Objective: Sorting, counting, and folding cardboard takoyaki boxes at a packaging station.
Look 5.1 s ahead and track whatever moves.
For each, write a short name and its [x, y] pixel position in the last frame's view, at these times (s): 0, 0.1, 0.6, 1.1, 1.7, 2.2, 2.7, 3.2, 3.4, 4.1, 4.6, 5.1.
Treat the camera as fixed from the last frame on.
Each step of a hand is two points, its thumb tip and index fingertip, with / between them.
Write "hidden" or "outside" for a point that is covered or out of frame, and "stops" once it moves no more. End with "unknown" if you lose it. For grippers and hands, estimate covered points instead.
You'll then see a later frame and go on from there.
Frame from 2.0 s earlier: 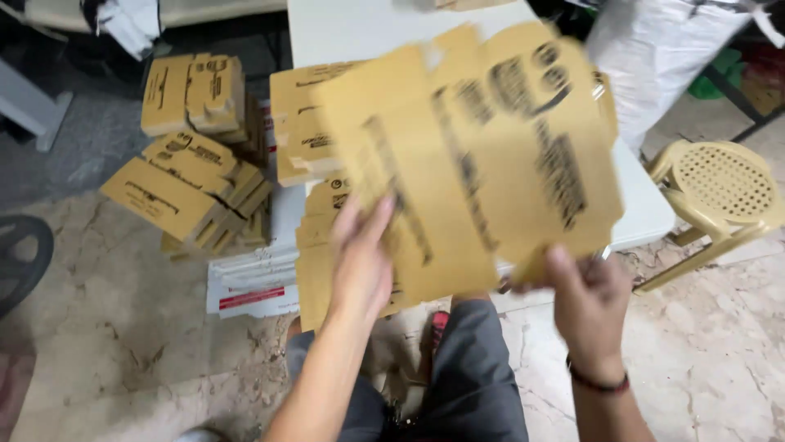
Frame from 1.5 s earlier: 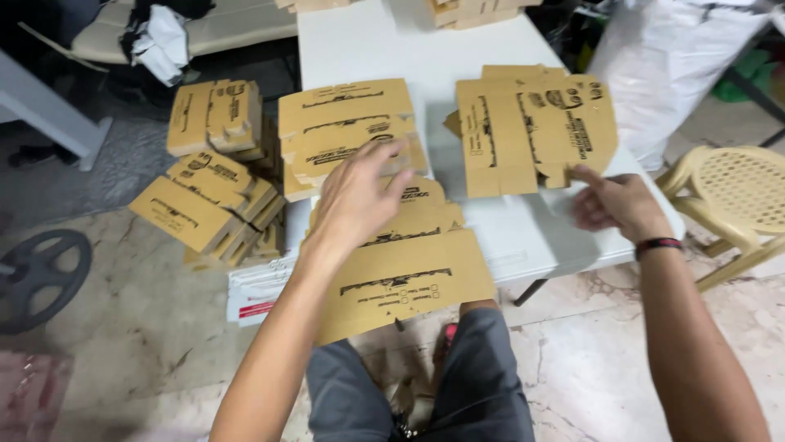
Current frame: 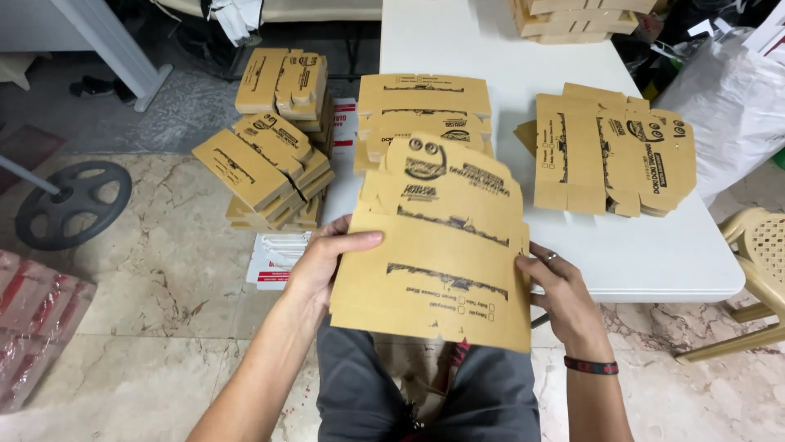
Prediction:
stack of flat brown takoyaki box blanks: [435, 243] [436, 262] [435, 250] [442, 209] [444, 205] [436, 91] [426, 114] [428, 111] [436, 110] [428, 112] stops
left hand: [386, 239]/[382, 219] [380, 252]/[379, 233] [364, 268]/[357, 239] [374, 237]/[346, 190] [383, 239]/[345, 206] [389, 111]/[373, 105] [384, 127]/[373, 131] [444, 50]/[409, 41] [458, 49]/[429, 73] [535, 90]/[542, 52] [560, 187]/[576, 151] [581, 168]/[567, 163]
right hand: [510, 254]/[523, 245] [508, 266]/[523, 256] [519, 270]/[531, 246] [510, 234]/[517, 203] [515, 229]/[525, 201] [520, 99]/[526, 100] [491, 119]/[494, 135] [441, 173]/[444, 176] [428, 169]/[443, 183] [617, 145]/[629, 150] [661, 149]/[682, 156] [655, 147]/[692, 154]

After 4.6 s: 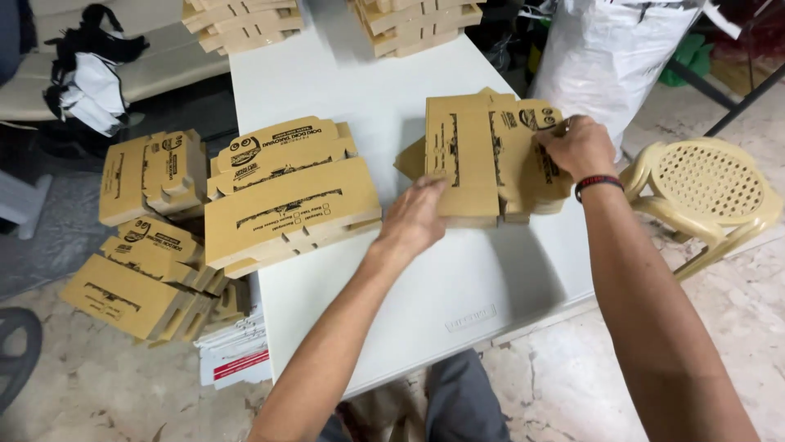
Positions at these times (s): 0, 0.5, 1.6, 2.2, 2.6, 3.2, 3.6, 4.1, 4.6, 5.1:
stack of flat brown takoyaki box blanks: [497, 157] [501, 155] [506, 152] [400, 207] [333, 309] [347, 288] [337, 300] [333, 311] [325, 423] outside
left hand: [439, 224]/[445, 178] [460, 190]/[447, 186] [436, 192]/[450, 184] [305, 247]/[219, 171] [279, 355]/[260, 319] [275, 354]/[231, 316] [291, 360]/[252, 310] [273, 367]/[251, 318] outside outside
right hand: [534, 140]/[557, 138] [528, 140]/[565, 134] [532, 114]/[537, 119] [398, 208]/[406, 172] [307, 341]/[303, 251] [508, 192]/[461, 188] [423, 269]/[410, 182] [298, 352]/[329, 311] [362, 402]/[427, 424] outside

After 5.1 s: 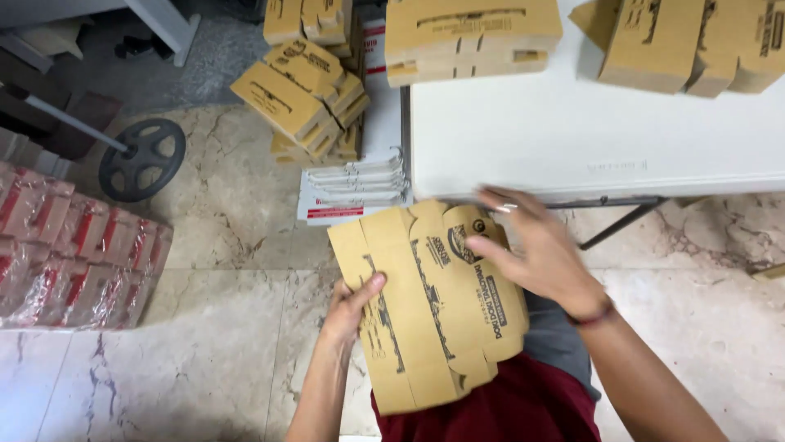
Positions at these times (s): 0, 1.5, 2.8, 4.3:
left hand: [387, 273]/[389, 263] [358, 240]/[361, 276] [321, 270]/[337, 306] [328, 268]/[339, 304]
right hand: [468, 240]/[474, 190] [393, 277]/[414, 257] [475, 319]/[459, 307] [473, 317]/[455, 289]

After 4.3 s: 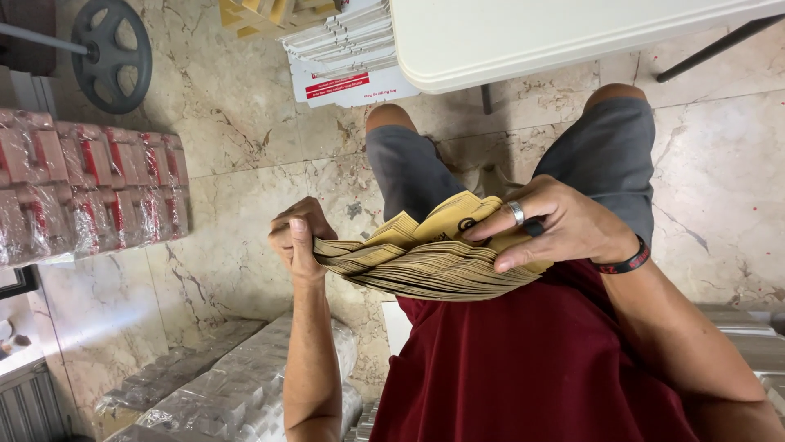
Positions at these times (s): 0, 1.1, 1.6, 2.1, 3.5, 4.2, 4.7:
stack of flat brown takoyaki box blanks: [427, 255] [426, 249] [423, 249] [423, 249] [418, 250] [416, 248] [416, 244]
right hand: [492, 272]/[465, 239] [491, 264]/[465, 230] [481, 284]/[458, 239] [481, 265]/[461, 231] [472, 279]/[451, 234] [471, 225]/[450, 219] [460, 280]/[436, 223]

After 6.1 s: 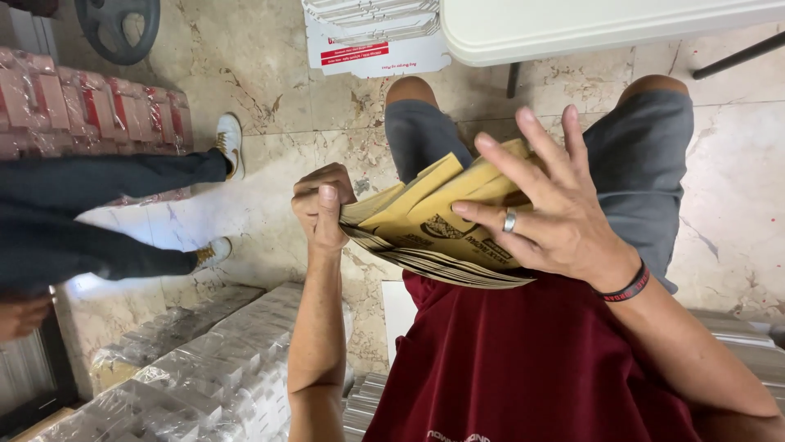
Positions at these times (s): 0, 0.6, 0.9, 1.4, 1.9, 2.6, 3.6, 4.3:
right hand: [483, 206]/[453, 202] [480, 274]/[461, 208] [482, 271]/[461, 210] [480, 206]/[455, 206] [475, 283]/[454, 211] [475, 212]/[448, 207] [475, 269]/[453, 210] [465, 284]/[446, 212]

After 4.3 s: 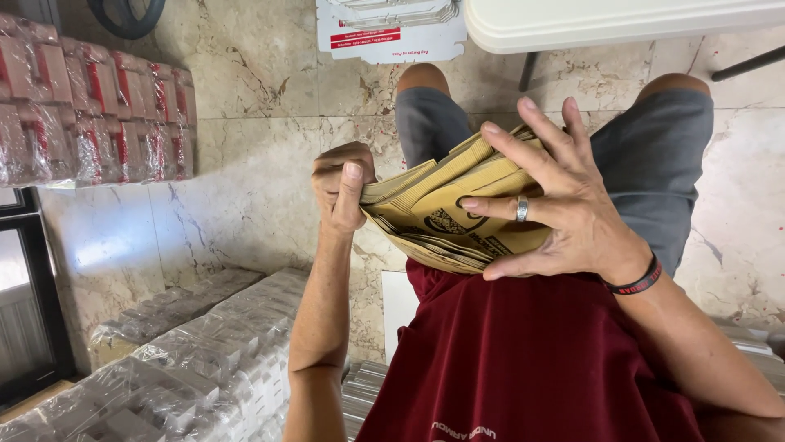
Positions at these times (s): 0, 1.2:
left hand: [356, 162]/[359, 194] [369, 135]/[401, 151]
right hand: [478, 277]/[464, 203] [476, 237]/[467, 222]

